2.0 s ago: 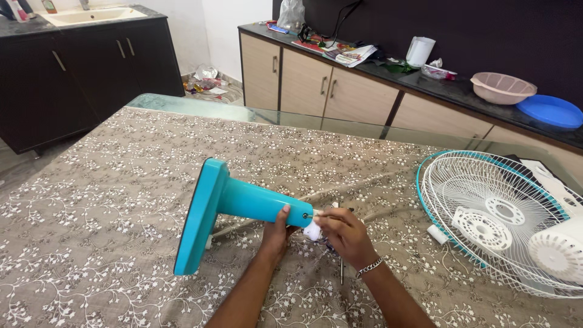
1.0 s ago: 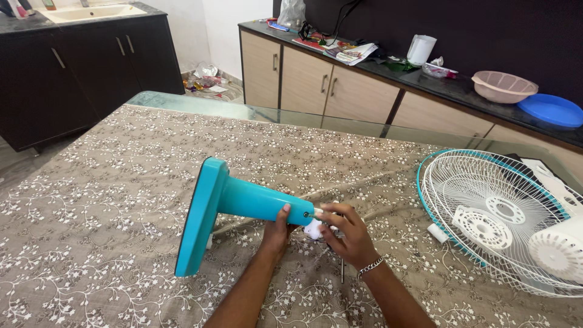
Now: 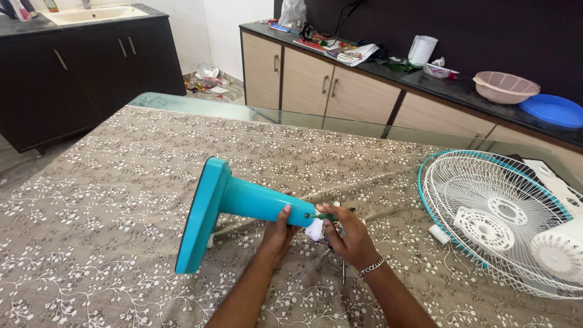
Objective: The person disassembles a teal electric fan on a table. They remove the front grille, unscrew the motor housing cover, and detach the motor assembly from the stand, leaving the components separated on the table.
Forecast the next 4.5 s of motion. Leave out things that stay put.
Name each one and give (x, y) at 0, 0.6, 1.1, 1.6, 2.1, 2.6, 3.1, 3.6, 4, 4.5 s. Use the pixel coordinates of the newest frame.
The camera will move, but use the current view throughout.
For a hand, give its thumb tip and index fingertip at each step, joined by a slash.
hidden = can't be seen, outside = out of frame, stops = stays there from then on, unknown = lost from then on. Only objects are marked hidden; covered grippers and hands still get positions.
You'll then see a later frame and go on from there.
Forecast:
green-handled screwdriver: (322, 216) (319, 217) (321, 216) (318, 215) (317, 214) (320, 209) (340, 204) (357, 212) (345, 244) (346, 243)
left hand: (287, 205)/(290, 195) (286, 204)/(288, 194) (284, 203)/(288, 195) (275, 202)/(287, 196) (270, 202)/(284, 194) (268, 204)/(292, 208) (296, 205)/(303, 216) (302, 248)/(285, 251) (263, 190)/(307, 197) (343, 219)/(343, 205)
right hand: (325, 222)/(325, 206) (320, 225)/(321, 213) (322, 223)/(320, 207) (320, 225)/(316, 211) (315, 224)/(314, 211) (323, 214)/(324, 197) (348, 199)/(349, 185) (359, 193)/(356, 188) (342, 210)/(327, 203) (358, 216)/(347, 215)

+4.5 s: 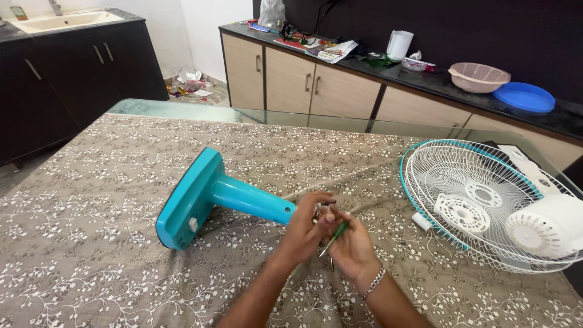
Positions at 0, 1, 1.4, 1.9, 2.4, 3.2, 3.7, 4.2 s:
green-handled screwdriver: (334, 238) (368, 237) (382, 237) stops
small metal bolt: hidden hidden (293, 205) (292, 203) (312, 183) (333, 192) (318, 196) (305, 201)
left hand: (328, 214)/(329, 201) (284, 202)/(282, 201) (283, 199)/(282, 197) (284, 200)/(282, 193) (279, 200)/(281, 201) (322, 212)/(325, 200) (311, 201)/(313, 194) (298, 204)/(297, 195)
right hand: (345, 212)/(333, 211) (356, 206)/(367, 204) (298, 209)/(304, 204) (289, 210)/(295, 201) (311, 180)/(310, 192) (340, 189)/(329, 191) (332, 185)/(316, 192) (313, 206)/(317, 204)

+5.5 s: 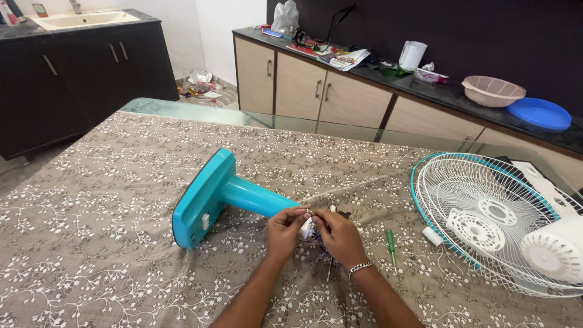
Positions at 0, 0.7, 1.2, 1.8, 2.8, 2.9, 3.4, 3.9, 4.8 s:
left hand: (306, 216)/(305, 210) (296, 214)/(289, 195) (301, 217)/(294, 197) (304, 222)/(301, 200) (302, 215)/(288, 215) stops

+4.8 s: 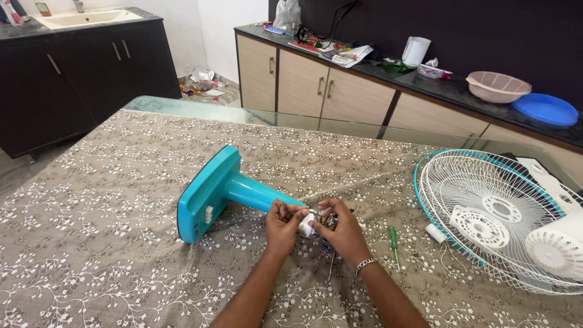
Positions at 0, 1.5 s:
right hand: (312, 223)/(322, 206) (325, 215)/(331, 201)

